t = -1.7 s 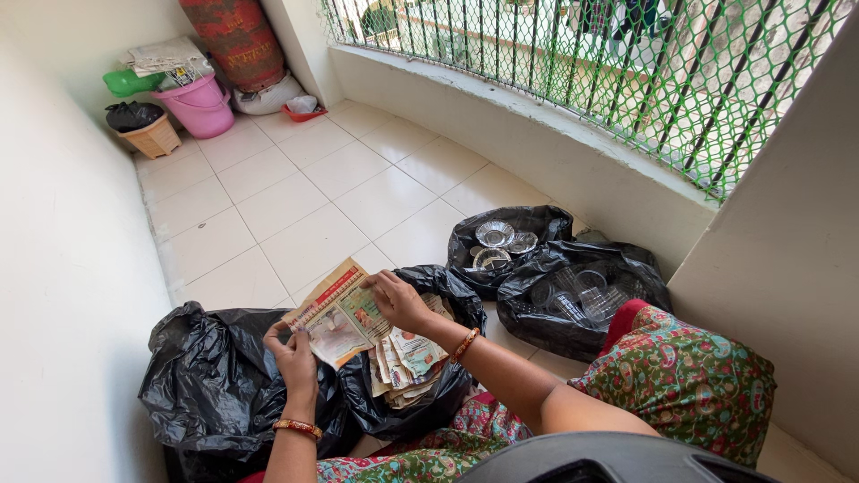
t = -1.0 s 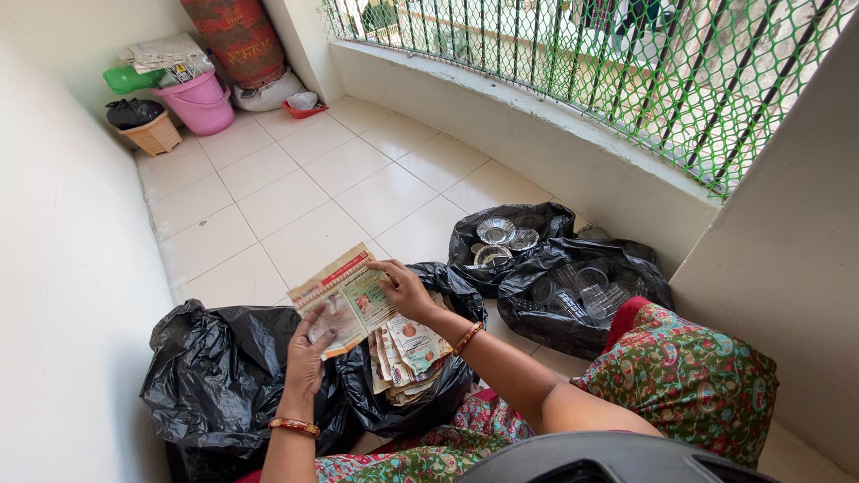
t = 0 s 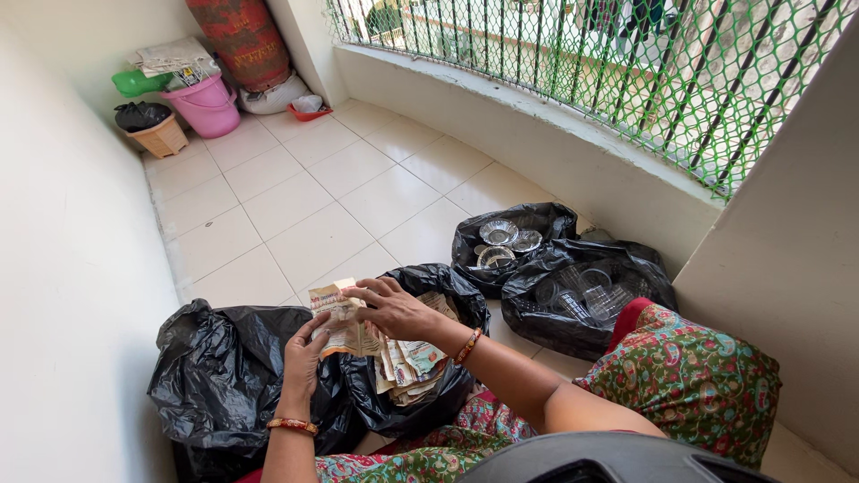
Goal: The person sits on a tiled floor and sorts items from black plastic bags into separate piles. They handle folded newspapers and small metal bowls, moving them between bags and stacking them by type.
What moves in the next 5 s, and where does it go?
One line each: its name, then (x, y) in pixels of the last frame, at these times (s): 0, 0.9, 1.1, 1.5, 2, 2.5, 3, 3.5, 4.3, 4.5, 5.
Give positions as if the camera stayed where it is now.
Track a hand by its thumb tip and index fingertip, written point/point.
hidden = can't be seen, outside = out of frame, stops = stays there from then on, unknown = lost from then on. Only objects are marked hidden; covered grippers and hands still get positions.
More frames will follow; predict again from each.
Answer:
folded newspaper sheet with red print: (344, 319) (356, 293) (380, 304) (392, 308) (379, 302) (380, 312) (349, 378) stops
black plastic bag of mixed waste: (234, 381) (234, 381) (234, 381) (234, 381) (234, 381) (234, 381) (234, 381) (252, 398) (267, 383) (266, 374) (272, 383)
left hand: (329, 332)/(329, 313) (359, 325)/(357, 320) (381, 337)/(375, 338) (397, 339)/(384, 316) (419, 351)/(403, 326) (421, 346)/(395, 325) (369, 335)/(363, 322) (189, 407)/(142, 421) (266, 349)/(268, 347) (249, 366)/(229, 367) (197, 364)/(190, 355)
right hand: (368, 327)/(356, 319) (395, 278)/(400, 278) (412, 292)/(419, 292) (427, 317)/(431, 300) (412, 339)/(397, 320) (428, 332)/(435, 304) (412, 325)/(413, 304) (414, 337)/(417, 322) (358, 340)/(347, 339) (360, 326)/(346, 324) (366, 339)/(356, 340)

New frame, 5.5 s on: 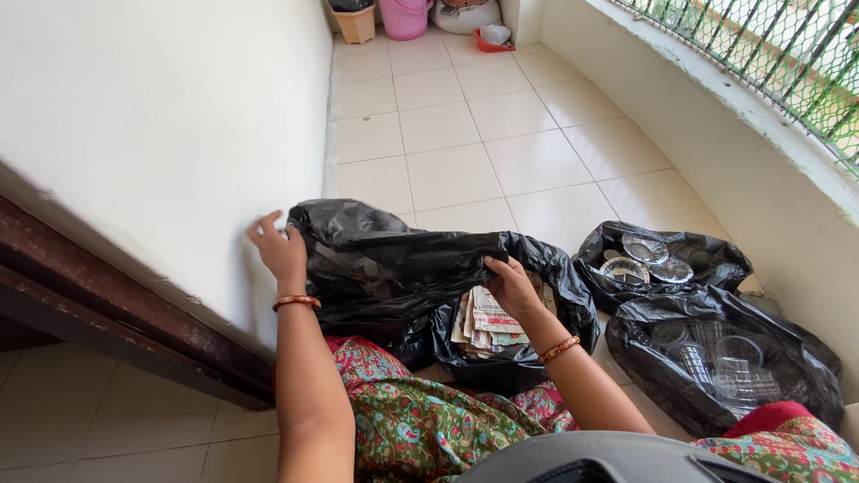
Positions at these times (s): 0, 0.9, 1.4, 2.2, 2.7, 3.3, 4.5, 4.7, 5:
black plastic bag of mixed waste: (387, 278) (391, 291) (387, 293) (387, 300) (377, 294) (381, 285) (376, 295) stops
left hand: (296, 221)/(294, 210) (342, 246)/(353, 240) (333, 233)/(310, 217) (373, 240)/(365, 258) (356, 234)/(345, 226) (358, 260)/(342, 273) (328, 236)/(336, 239) (355, 263)/(336, 245) (322, 237)/(325, 235)
right hand: (489, 258)/(483, 257) (478, 262)/(492, 241) (464, 284)/(454, 285) (465, 279)/(470, 265) (427, 330)/(424, 305) (462, 276)/(445, 262) (455, 304)/(463, 270) (440, 322)/(448, 281) (431, 340)/(433, 299)

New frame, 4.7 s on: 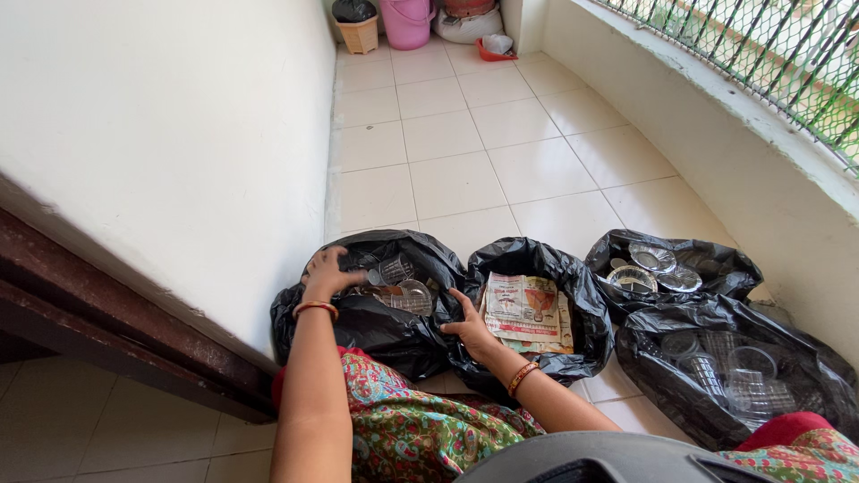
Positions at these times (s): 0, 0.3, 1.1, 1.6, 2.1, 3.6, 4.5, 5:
black plastic bag of mixed waste: (377, 301) (376, 299) (363, 290) stops
clear plastic cup: (395, 270) (395, 270) (395, 270) (395, 270) (395, 270) (457, 303) (715, 236) (782, 335)
left hand: (357, 270)/(337, 252) (323, 243)/(326, 242) (348, 301)/(337, 282) (317, 323)/(311, 315) (357, 288)/(344, 277) (408, 284)/(416, 280) (412, 274)/(410, 273) (476, 298)/(476, 294)
right hand: (442, 329)/(450, 288) (432, 347)/(435, 306) (417, 352)/(410, 312) (409, 392)/(397, 383) (425, 341)/(416, 327) (445, 316)/(442, 271) (660, 261)/(663, 230) (757, 350)/(754, 330)

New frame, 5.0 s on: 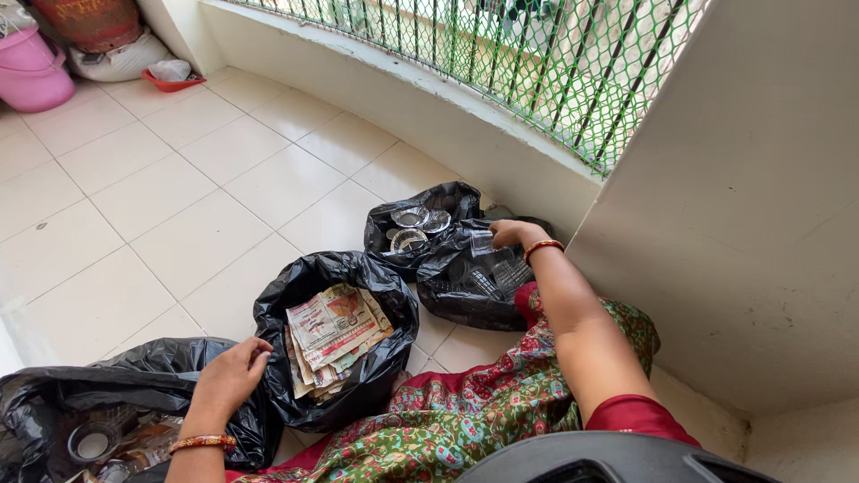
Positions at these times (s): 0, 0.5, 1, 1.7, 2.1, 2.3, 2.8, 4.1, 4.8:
black plastic bag of clear cups: (481, 275) (490, 258) (489, 256) (486, 272) (489, 264) stops
yellowed newspaper sheet with orange print: hidden hidden hidden hidden hidden hidden hidden (135, 417) (46, 397)
left hand: (264, 356)/(264, 351) (263, 365)/(263, 359) (262, 368)/(262, 362) (85, 437)/(74, 438) (137, 440)/(131, 428) (154, 437)/(154, 423) (181, 433)/(163, 439) (117, 418)/(107, 424) (4, 408)/outside
right hand: (495, 249)/(489, 235) (512, 223)/(509, 197) (511, 214)/(507, 194) (475, 228)/(480, 222) (410, 237)/(413, 234) (384, 256)/(386, 252) (360, 283)/(360, 275) (362, 289)/(357, 281) (359, 297)/(354, 290)

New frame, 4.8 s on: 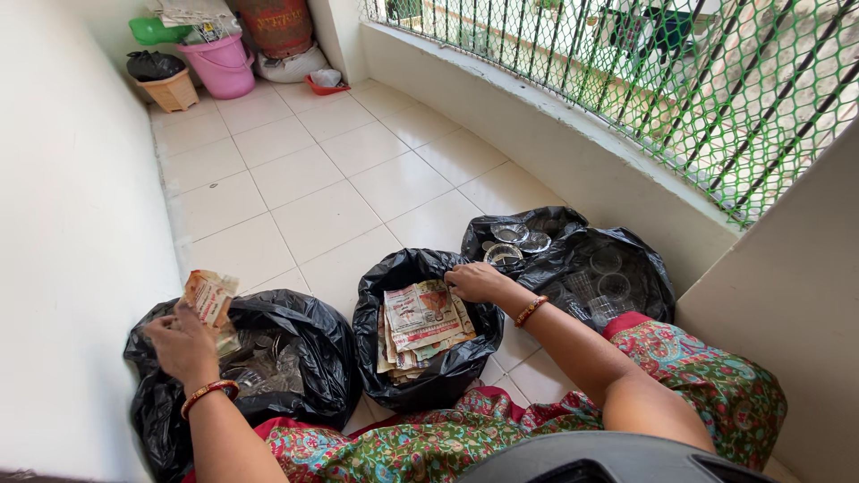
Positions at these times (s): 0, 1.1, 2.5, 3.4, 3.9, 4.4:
yellowed newspaper sheet with orange print: (208, 306) (405, 319) (407, 301) (406, 298) (397, 298) (378, 286)
left hand: (183, 304)/(170, 321) (322, 337)/(341, 309) (407, 330)/(403, 312) (387, 310)/(389, 304) (357, 299)/(362, 282) (345, 298)/(345, 274)
right hand: (454, 291)/(451, 284) (418, 329)/(394, 315) (401, 293)/(394, 275) (411, 278)/(411, 266) (424, 261)/(426, 256) (417, 278)/(417, 275)

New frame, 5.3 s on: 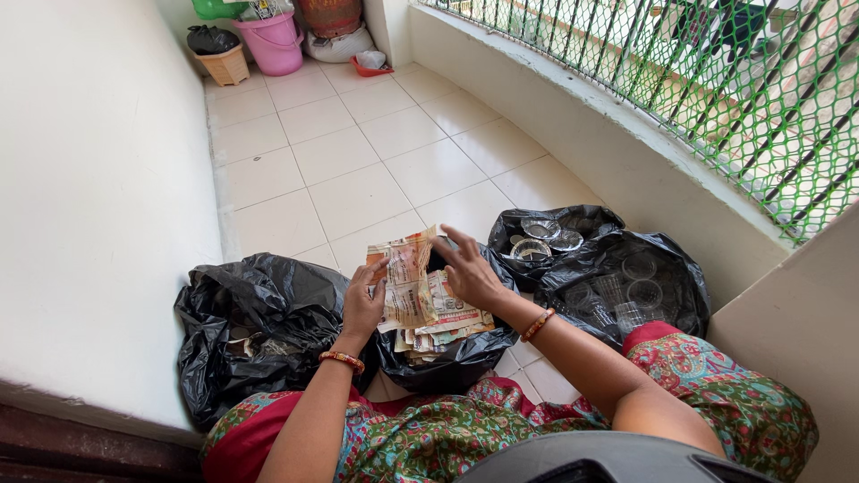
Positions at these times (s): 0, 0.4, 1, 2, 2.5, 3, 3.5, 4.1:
yellowed newspaper sheet with orange print: (405, 276) (404, 286) (427, 253) (437, 301) (438, 309) (444, 289) (441, 289) (441, 297)
left hand: (385, 280)/(388, 258) (376, 277)/(382, 264) (396, 289)/(398, 273) (419, 311)/(419, 290) (411, 322)/(409, 283) (436, 306)/(434, 282) (446, 298)/(439, 279) (445, 311)/(429, 288)
right hand: (446, 268)/(428, 237) (439, 263)/(440, 260) (464, 251)/(464, 234) (475, 304)/(461, 286) (474, 311)/(462, 297) (470, 299)/(467, 277) (446, 299)/(445, 275) (450, 305)/(456, 281)

